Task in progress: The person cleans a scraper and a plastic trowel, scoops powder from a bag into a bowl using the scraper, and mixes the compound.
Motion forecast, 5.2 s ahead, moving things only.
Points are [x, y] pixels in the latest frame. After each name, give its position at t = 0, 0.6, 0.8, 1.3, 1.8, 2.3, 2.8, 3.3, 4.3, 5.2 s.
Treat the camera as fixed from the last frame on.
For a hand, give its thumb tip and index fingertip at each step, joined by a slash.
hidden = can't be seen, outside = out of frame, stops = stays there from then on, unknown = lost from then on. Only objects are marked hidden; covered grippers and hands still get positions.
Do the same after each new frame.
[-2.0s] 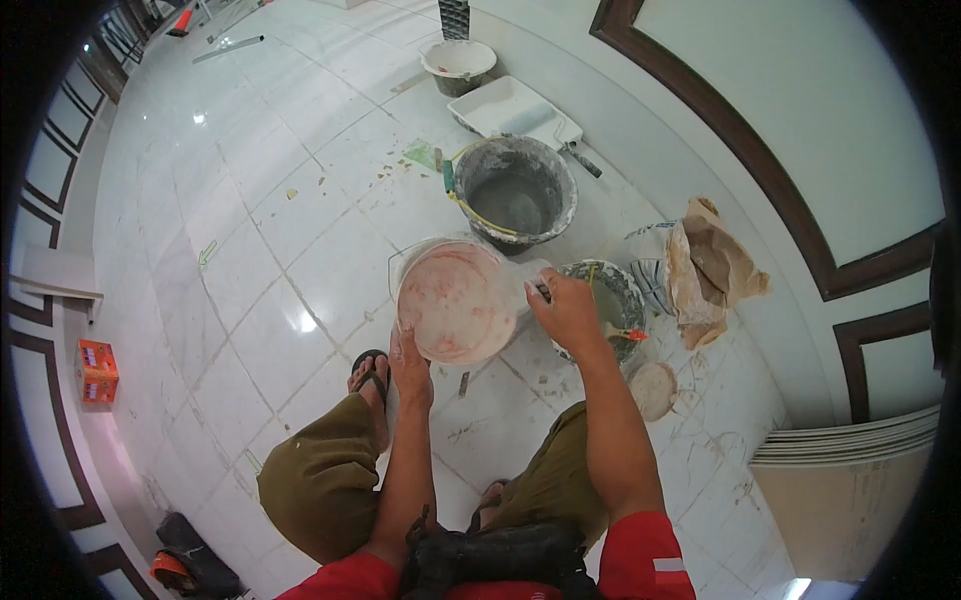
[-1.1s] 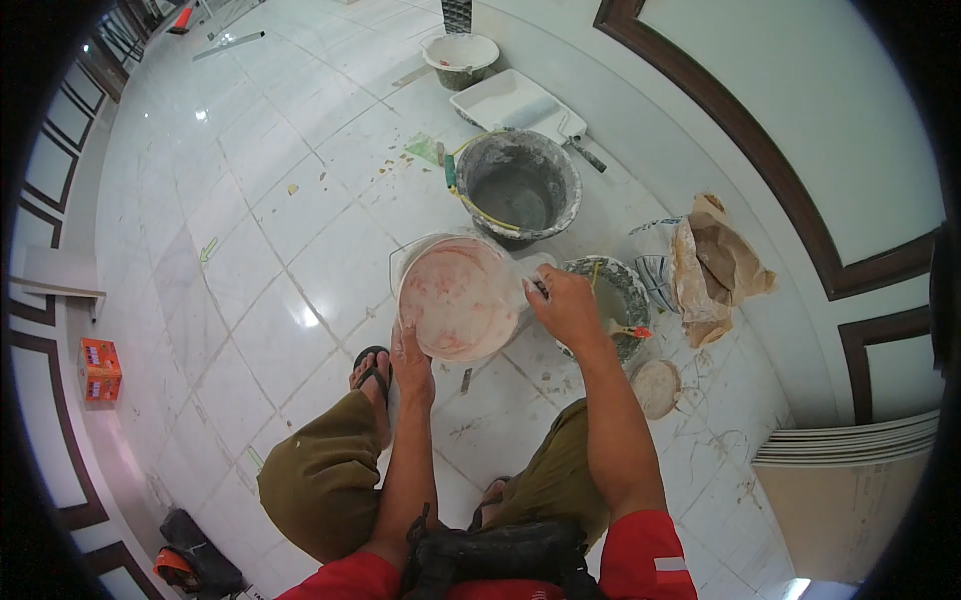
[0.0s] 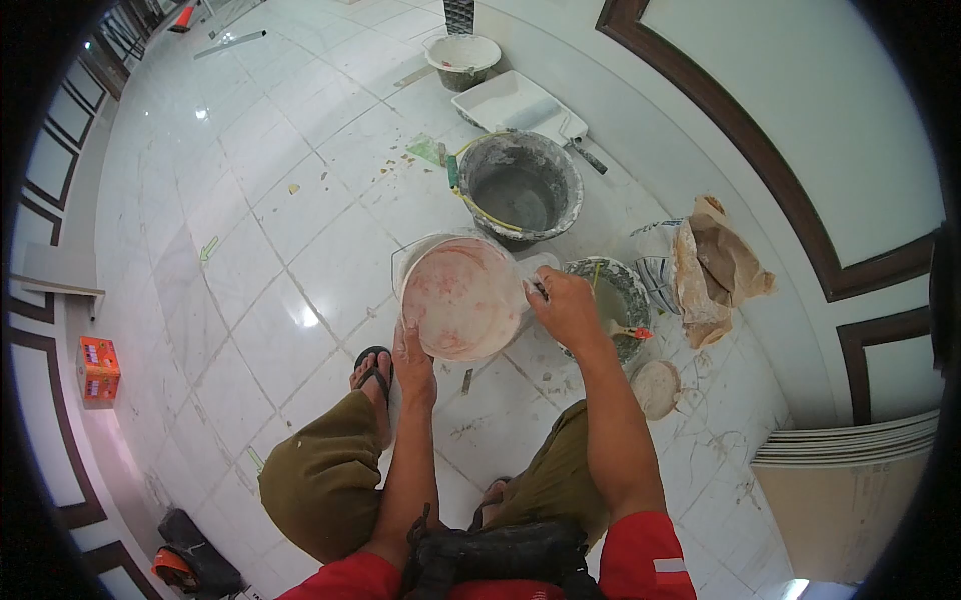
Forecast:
pink plastic bowl: [461, 298] [461, 298] [460, 297] [457, 296] [448, 296] [434, 294] [437, 289] [440, 283] [450, 223] [458, 210]
clear plastic scoop cup: [529, 276] [527, 273] [526, 272] [524, 270] [512, 236] [511, 193] [511, 206] hidden hidden hidden
wide metal scraper: hidden hidden hidden hidden hidden hidden hidden [574, 494] [609, 488] [709, 247]
left hand: [410, 323]/[414, 308] [410, 323]/[413, 308] [410, 322]/[413, 308] [408, 321]/[411, 305] [400, 320]/[404, 307] [387, 320]/[393, 310] [397, 323]/[397, 307] [396, 312]/[405, 300] [364, 272]/[378, 260] [388, 221]/[410, 211]
right hand: [531, 294]/[539, 283] [528, 289]/[539, 283] [526, 288]/[537, 283] [526, 283]/[537, 280] [541, 232]/[543, 238] [529, 193]/[536, 201] [553, 211]/[557, 220] [613, 489]/[614, 488] [601, 494]/[611, 491] [712, 255]/[715, 244]

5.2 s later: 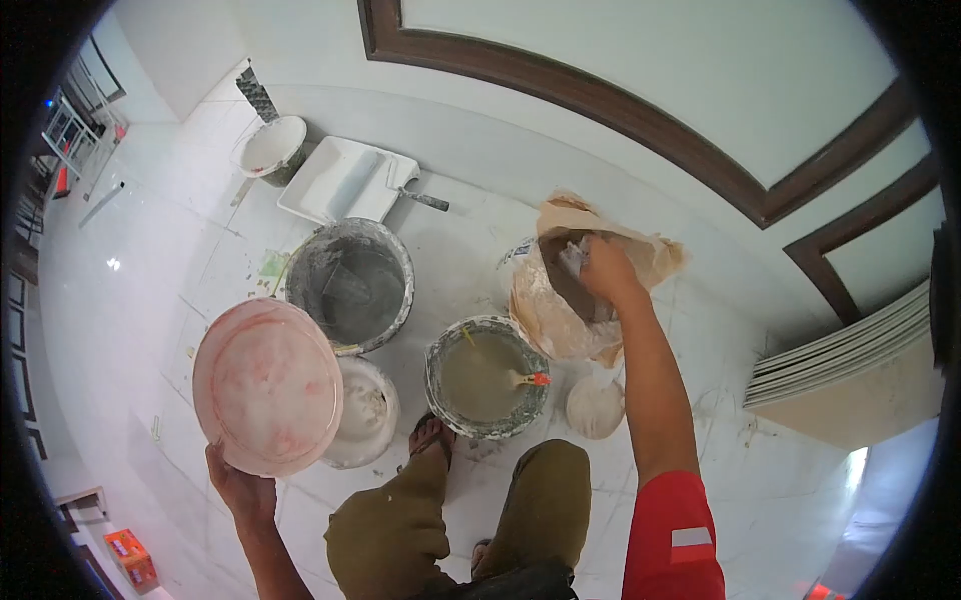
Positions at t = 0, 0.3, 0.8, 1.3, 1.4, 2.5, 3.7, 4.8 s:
pink plastic bowl: [267, 387] [275, 385] [300, 372] [346, 335] [354, 331] [415, 332] [489, 315] [490, 315]
wide metal scraper: [575, 261] hidden hidden hidden hidden [588, 276] [612, 272] [602, 276]
left hand: [213, 440]/[231, 411] [219, 436]/[234, 410] [240, 420]/[257, 396] [280, 375]/[297, 355] [287, 372]/[303, 351] [334, 370]/[361, 350] [413, 333]/[431, 326] [412, 328]/[427, 315]
right hand: [586, 265]/[586, 247] [567, 262]/[566, 250] [554, 257]/[554, 242] [545, 265]/[552, 245] [542, 269]/[549, 247] [599, 275]/[594, 260] [624, 281]/[629, 263] [627, 283]/[618, 258]

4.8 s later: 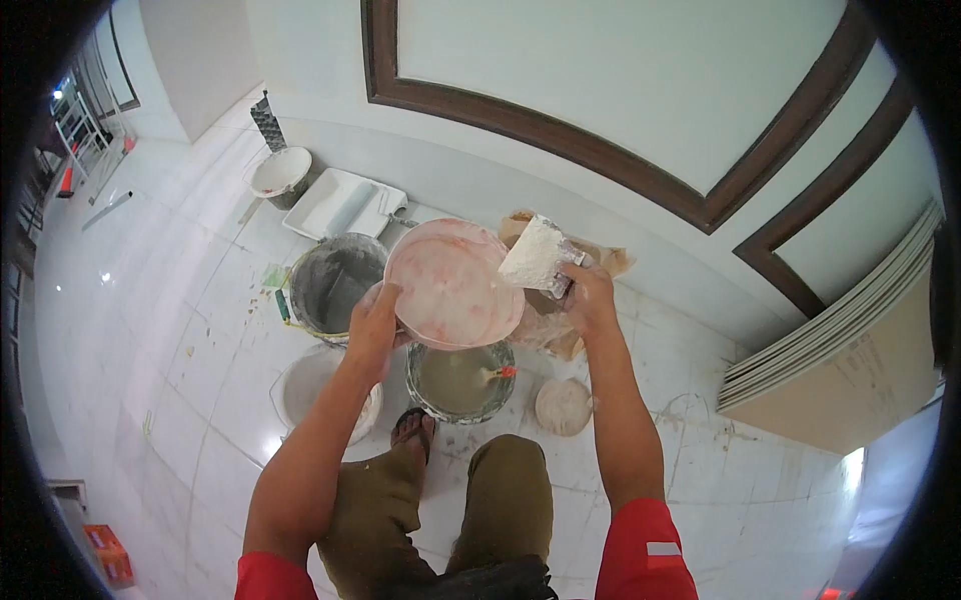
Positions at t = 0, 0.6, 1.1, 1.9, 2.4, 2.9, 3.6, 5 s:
pink plastic bowl: [453, 283] [440, 287] [344, 272] [303, 284] [309, 282] [369, 263] [435, 295] [430, 325]
wide metal scraper: [541, 258] [519, 261] [528, 260] [538, 269] [541, 272] [527, 257] [498, 285] [476, 294]
left hand: [397, 287]/[408, 285] [380, 286]/[392, 288] [301, 286]/[309, 285] [292, 291]/[277, 285] [294, 290]/[277, 283] [311, 274]/[320, 273] [375, 282]/[388, 280] [372, 296]/[385, 302]
right hand: [562, 264]/[557, 248] [543, 267]/[536, 249] [555, 263]/[545, 250] [564, 274]/[557, 256] [568, 277]/[561, 262] [554, 263]/[548, 245] [518, 289]/[516, 273] [495, 296]/[488, 278]

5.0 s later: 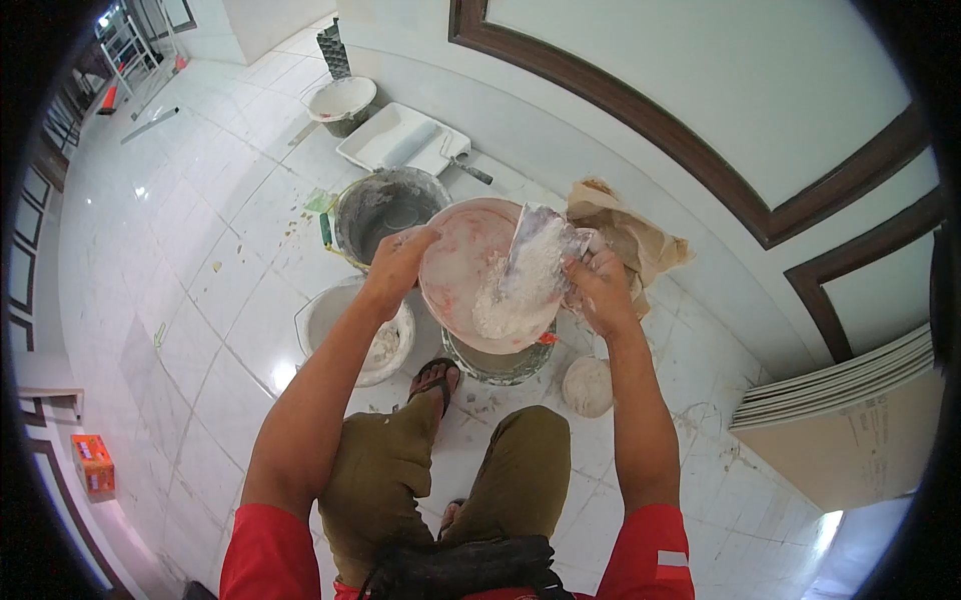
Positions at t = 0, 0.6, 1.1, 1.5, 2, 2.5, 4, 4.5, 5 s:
pink plastic bowl: [490, 274] [490, 276] [469, 297] [404, 344] [423, 409] [420, 428] [410, 425] [420, 434] [443, 429]
wide metal scraper: [544, 252] [539, 268] [527, 277] [465, 333] [438, 393] [435, 431] [439, 446] [457, 449] [494, 453]
left hand: [433, 232]/[445, 242] [432, 233]/[444, 242] [406, 259]/[419, 265] [340, 312]/[357, 311] [382, 389]/[395, 377] [376, 420]/[391, 401] [367, 416]/[380, 397] [382, 417]/[395, 404] [410, 417]/[419, 405]
right hand: [564, 258]/[559, 237] [565, 280]/[559, 263] [548, 298]/[544, 282] [494, 342]/[490, 326] [467, 401]/[456, 391] [453, 446]/[434, 437] [457, 455]/[458, 442] [468, 463]/[468, 450] [494, 462]/[497, 456]

